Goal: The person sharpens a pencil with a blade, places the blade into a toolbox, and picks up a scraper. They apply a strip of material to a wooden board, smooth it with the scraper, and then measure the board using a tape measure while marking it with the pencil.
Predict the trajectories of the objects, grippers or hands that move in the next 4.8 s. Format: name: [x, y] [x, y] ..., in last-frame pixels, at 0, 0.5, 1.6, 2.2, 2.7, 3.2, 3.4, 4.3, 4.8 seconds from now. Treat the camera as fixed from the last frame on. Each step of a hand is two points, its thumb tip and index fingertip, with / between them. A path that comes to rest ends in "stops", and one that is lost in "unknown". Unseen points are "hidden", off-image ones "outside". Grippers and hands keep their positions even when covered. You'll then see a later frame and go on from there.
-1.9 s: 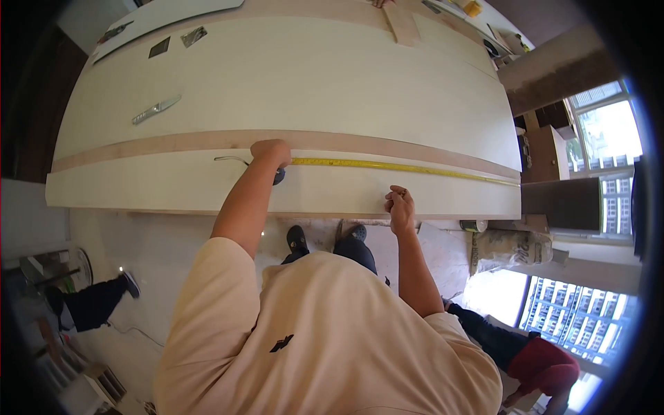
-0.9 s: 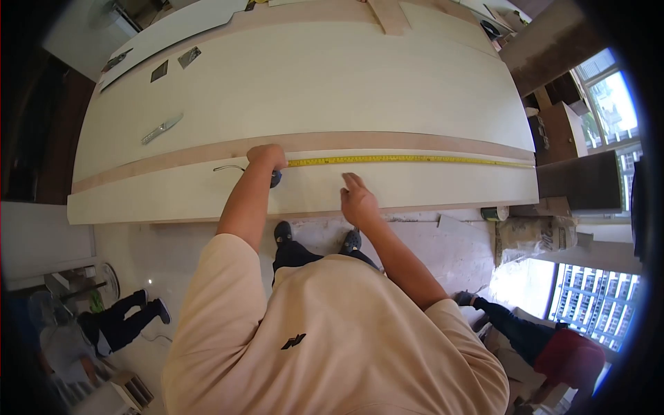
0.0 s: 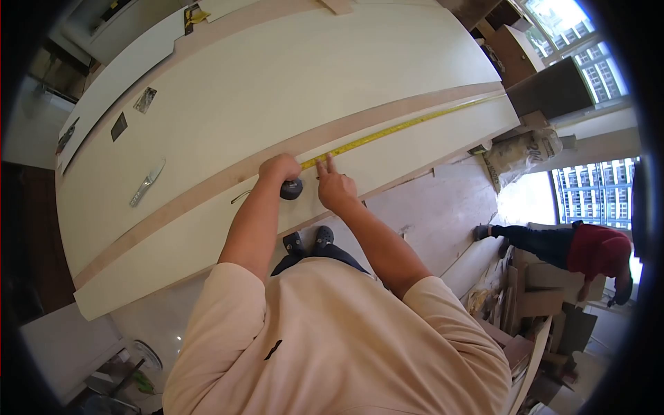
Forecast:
blue tape measure with yellow tape: [292, 188] [277, 188] [136, 311] [132, 285] [136, 271] [131, 269] [128, 275] [102, 288] [98, 290]
pencil: hidden hidden [267, 208] [317, 172] [315, 164] [315, 165] [318, 164] [330, 160] [333, 159]
left hand: [290, 172]/[289, 169] [302, 170]/[291, 180] [150, 293]/[152, 299] [141, 271]/[142, 273] [142, 272]/[143, 273] [138, 267]/[138, 269] [137, 267]/[135, 271] [107, 273]/[105, 280] [102, 276]/[100, 283]
right hand: [323, 181]/[320, 162] [357, 169]/[362, 161] [269, 202]/[272, 204] [307, 168]/[314, 169] [303, 164]/[304, 166] [305, 165]/[305, 166] [311, 166]/[311, 167] [320, 159]/[321, 159] [322, 158]/[323, 158]

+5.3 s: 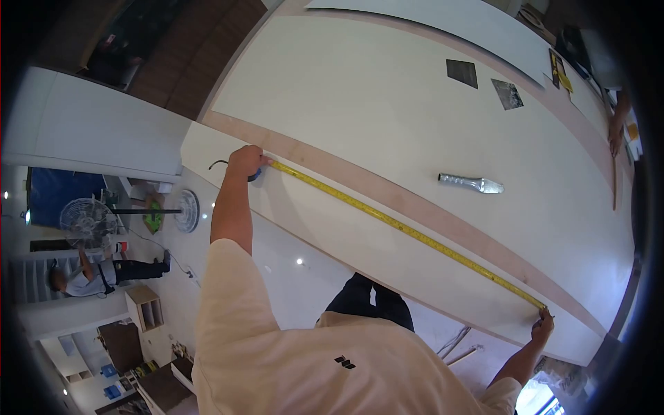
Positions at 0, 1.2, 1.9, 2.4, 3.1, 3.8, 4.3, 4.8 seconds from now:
blue tape measure with yellow tape: [254, 172] [282, 175] [301, 170] [333, 162] [258, 164] stops
pencil: [549, 315] [548, 315] [547, 312] [548, 315] [546, 322] [551, 283] [272, 149] [272, 153]
left hand: [270, 161]/[257, 162] [256, 150]/[249, 147] [253, 151]/[244, 152] [252, 151]/[249, 156] [264, 157]/[256, 155] [264, 157]/[255, 153] [257, 156]/[258, 152] [257, 156]/[259, 153]
right hand: [548, 308]/[545, 308] [544, 308]/[544, 307] [544, 306]/[542, 305] [546, 305]/[543, 305] [544, 314]/[544, 310] [544, 282]/[548, 278] [266, 149]/[272, 150] [267, 154]/[272, 152]

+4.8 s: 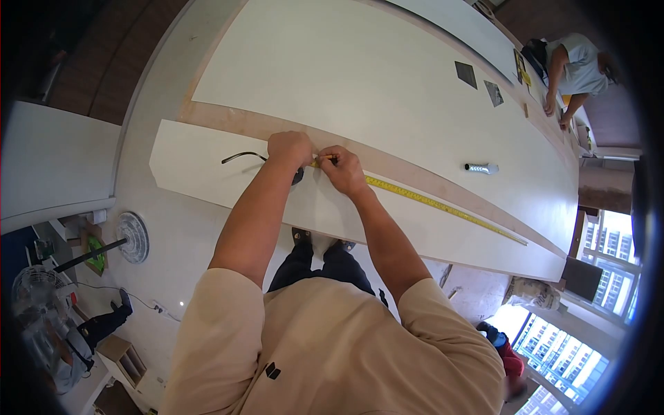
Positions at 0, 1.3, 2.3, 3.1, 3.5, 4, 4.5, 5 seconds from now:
blue tape measure with yellow tape: [298, 174] [296, 175] [326, 305] [486, 293] [506, 285] [514, 288] [511, 286] [506, 280]
pencil: [327, 157] [371, 163] hidden [524, 289] [537, 281] [538, 278] [537, 277] [542, 281]
left hand: [301, 161]/[298, 156] [305, 160]/[299, 154] [351, 292]/[339, 298] [489, 284]/[483, 287] [505, 273]/[500, 275] [513, 274]/[509, 277] stops
right hand: [323, 159]/[323, 155] [367, 164]/[366, 163] [488, 299]/[480, 294] [525, 286]/[524, 285] [537, 279]/[536, 278] [539, 276]/[537, 276] [539, 275]/[537, 275] [543, 280]/[541, 280]

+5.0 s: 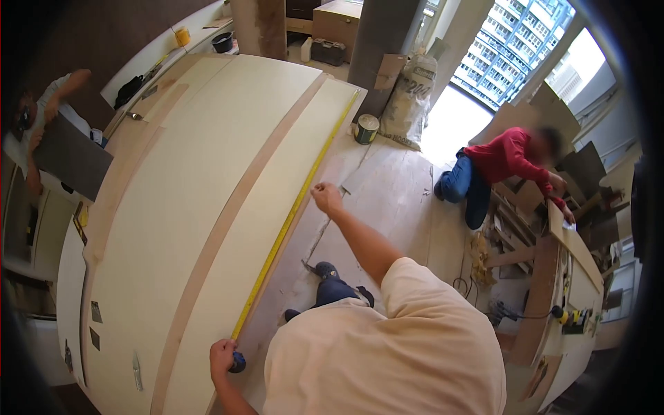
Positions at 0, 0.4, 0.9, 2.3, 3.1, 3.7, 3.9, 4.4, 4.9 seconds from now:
blue tape measure with yellow tape: [238, 362] [240, 342] [242, 325] [234, 340] [238, 318] [242, 354] stops
pencil: [317, 188] [347, 120] hidden hidden hidden hidden hidden hidden hidden
right hand: [312, 189]/[317, 188] [343, 121]/[347, 117] [341, 114]/[344, 111] [345, 121]/[341, 122] [345, 108]/[346, 107] [351, 107]/[351, 106] stops

